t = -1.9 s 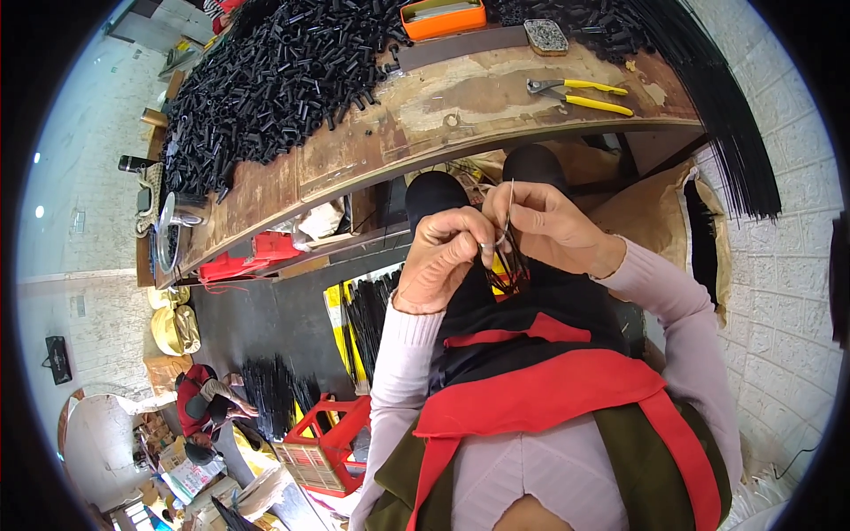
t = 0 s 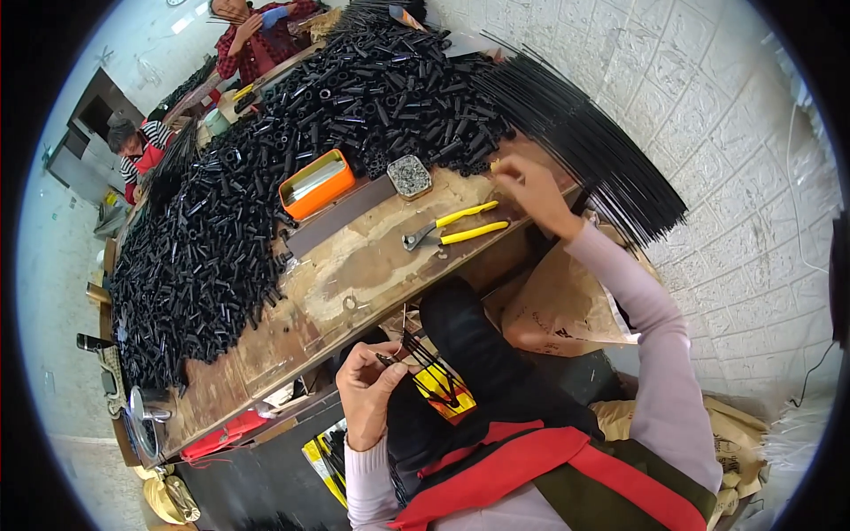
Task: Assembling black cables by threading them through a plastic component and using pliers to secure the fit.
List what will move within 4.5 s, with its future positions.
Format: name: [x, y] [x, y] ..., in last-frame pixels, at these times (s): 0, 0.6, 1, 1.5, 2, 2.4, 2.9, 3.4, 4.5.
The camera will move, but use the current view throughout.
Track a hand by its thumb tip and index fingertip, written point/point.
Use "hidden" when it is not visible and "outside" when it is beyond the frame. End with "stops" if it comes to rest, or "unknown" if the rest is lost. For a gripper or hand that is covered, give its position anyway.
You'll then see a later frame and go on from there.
bundle of black ribs threaded on wire: [436, 373] [444, 377] [440, 404] [440, 422] [440, 423] [454, 418] [479, 413] [417, 410] [393, 398]
black plastic runner tube: hidden hidden [435, 328] [440, 356] [444, 373] [470, 360] [501, 370] [370, 366] [327, 356]
left hand: [404, 366]/[392, 364] [433, 359]/[420, 356] [457, 376]/[452, 330] [453, 393]/[452, 359] [454, 390]/[448, 367] [463, 381]/[464, 365] [488, 381]/[493, 362] [400, 387]/[364, 368] [347, 364]/[331, 336]
right hand: [496, 192]/[496, 187] [481, 173]/[476, 164] [453, 328]/[431, 321] [451, 354]/[443, 348] [465, 378]/[454, 368] [482, 377]/[481, 358] [513, 385]/[516, 360] [422, 377]/[400, 349] [375, 388]/[379, 378]

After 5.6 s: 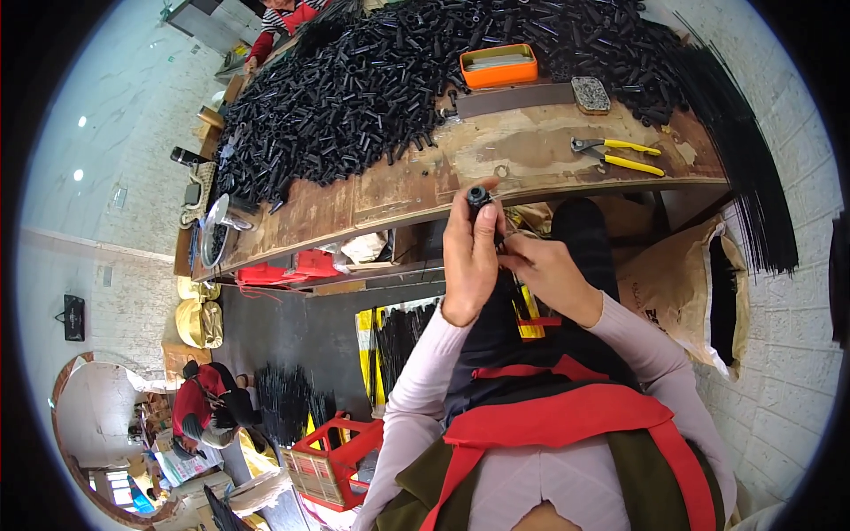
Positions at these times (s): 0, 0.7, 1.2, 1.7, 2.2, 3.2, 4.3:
bundle of black ribs threaded on wire: [511, 272] [529, 238] [526, 285] [506, 320] [503, 322] [515, 315] [508, 316]
black plastic runner tube: [478, 198] [514, 190] [504, 237] [495, 270] [502, 273] [500, 267] [485, 270]
yellow-handled pliers: [612, 153] [608, 145] [580, 254] [552, 295] [569, 293] [570, 288] [546, 307]
left hand: [492, 203]/[493, 186] [531, 197]/[529, 190] [529, 246]/[538, 218] [523, 285]/[533, 259] [530, 292]/[539, 256] [523, 286]/[541, 249] [498, 285]/[501, 278]
right hand: [504, 262]/[510, 254] [622, 164]/[625, 147] [588, 268]/[572, 245] [564, 304]/[546, 270] [583, 313]/[576, 274] [585, 318]/[576, 277] [550, 309]/[543, 324]

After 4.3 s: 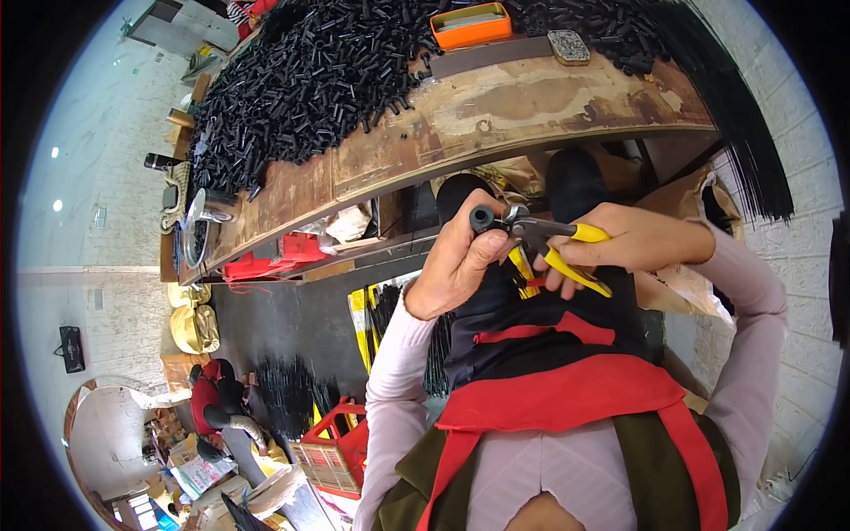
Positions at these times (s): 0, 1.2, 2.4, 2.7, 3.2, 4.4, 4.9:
bundle of black ribs threaded on wire: [511, 265] [515, 194] hidden hidden [495, 255] [508, 264] [512, 262]
black plastic runner tube: [482, 218] [508, 147] hidden hidden [483, 205] [503, 206] [505, 203]
yellow-handled pliers: [555, 246] [569, 49] [619, 169] [612, 135] [544, 183] [556, 185] [561, 188]
left hand: [498, 231]/[499, 227] [513, 145]/[532, 141] [516, 190]/[542, 169] [532, 169]/[547, 155] [464, 213]/[493, 173] [492, 210]/[522, 174] [498, 210]/[520, 172]
right hand: [557, 253]/[549, 273] [578, 55]/[573, 47] [599, 145]/[588, 136] [598, 114]/[580, 111] [511, 211]/[510, 201] [526, 205]/[524, 204] [526, 205]/[524, 193]

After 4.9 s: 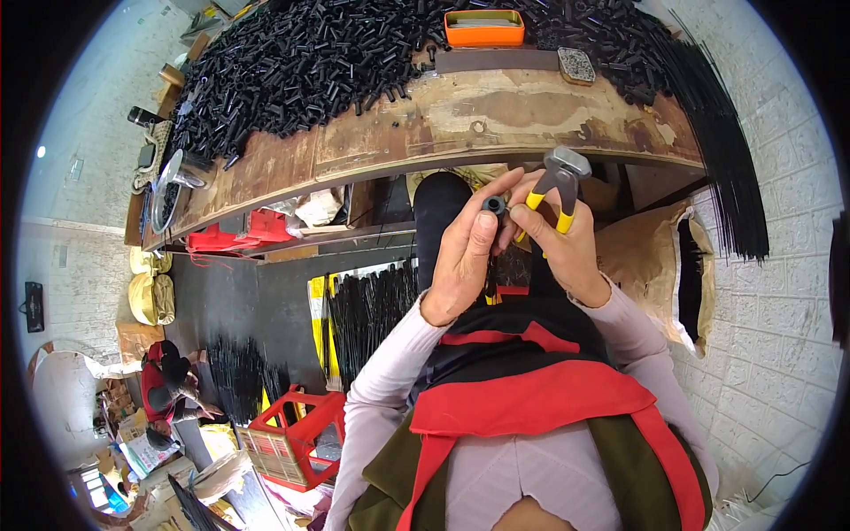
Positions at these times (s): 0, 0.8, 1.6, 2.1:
black plastic runner tube: [494, 206] [493, 201] [488, 228] [514, 219]
yellow-handled pliers: [552, 199] [553, 240] [567, 270] [575, 247]
left hand: [489, 211]/[512, 177] [486, 201]/[508, 219] [480, 233]/[502, 237] [509, 222]/[523, 236]
right hand: [516, 211]/[514, 199] [548, 257]/[549, 260] [543, 275]/[561, 304] [575, 268]/[563, 242]

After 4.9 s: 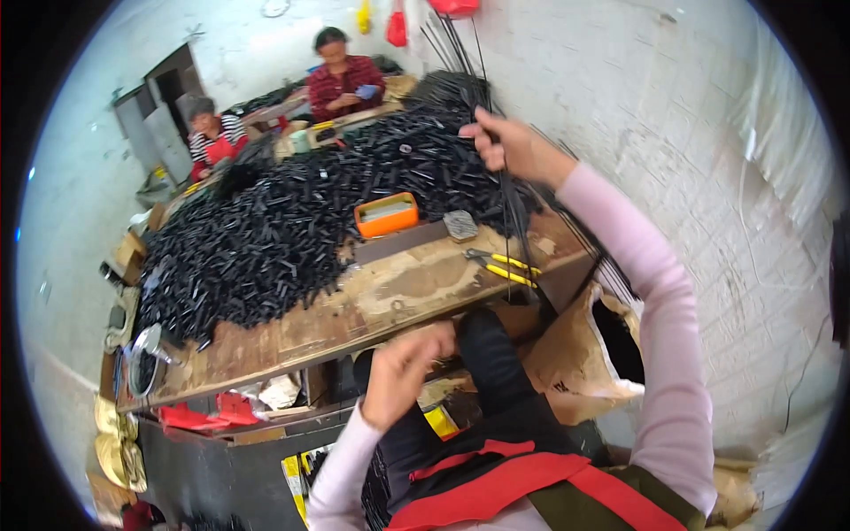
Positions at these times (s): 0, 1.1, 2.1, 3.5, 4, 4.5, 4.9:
bundle of long black ribs: [502, 166] [388, 295] [426, 295] [409, 303] [395, 301] [422, 298] [412, 311]
single long black rib: hidden hidden hidden [488, 229] [582, 175] hidden hidden
left hand: [437, 348]/[446, 333] [393, 337]/[415, 330] [399, 305]/[417, 309] [428, 332]/[436, 316] [425, 338]/[429, 316] [412, 304]/[443, 297] [407, 324]/[438, 316]
right hand: [476, 112]/[467, 135] [370, 255]/[371, 248] [424, 104]/[389, 127] [481, 274]/[473, 310] [573, 173]/[573, 168] [441, 181]/[396, 213] [400, 254]/[370, 260]

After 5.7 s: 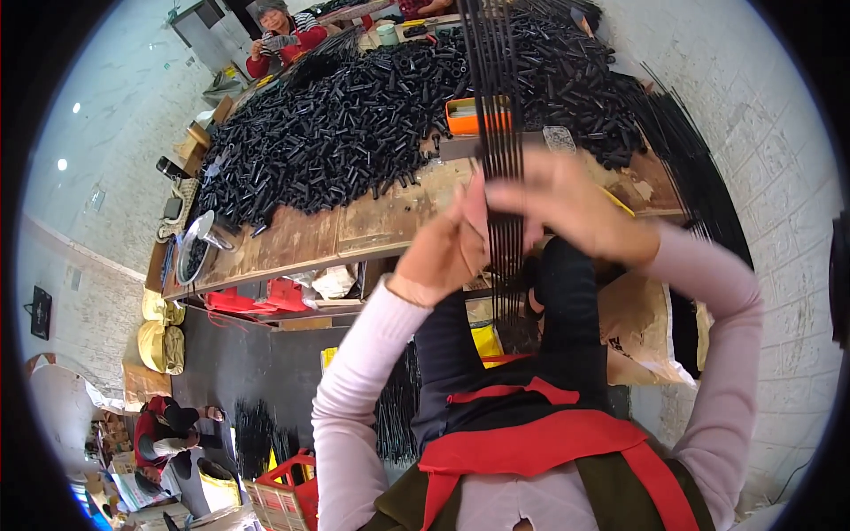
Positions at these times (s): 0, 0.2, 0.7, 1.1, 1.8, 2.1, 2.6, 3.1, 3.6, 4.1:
bundle of long black ribs: [503, 192] [498, 252] [485, 199] [486, 188] [478, 165] [480, 164] [483, 190] [484, 191] [484, 197] [484, 198]
thin metal wire: hidden hidden hidden hidden hidden [481, 104] [500, 143] [497, 149] [509, 152] [490, 159]
left hand: [455, 185]/[511, 189] [469, 174]/[507, 188] [466, 211]/[470, 200] [478, 180]/[483, 163] [502, 202]/[507, 170] [500, 187]/[500, 162] [484, 158]/[490, 149] [483, 157]/[489, 147] [481, 166]/[488, 151] [484, 174]/[490, 157]
right hand: [493, 205]/[474, 193] [499, 300]/[486, 292] [482, 235]/[474, 228] [485, 242]/[475, 234] [486, 111]/[487, 113] [491, 107]/[490, 106] [554, 170]/[508, 135] [549, 176]/[503, 142] [555, 166]/[535, 143] [535, 169]/[505, 151]

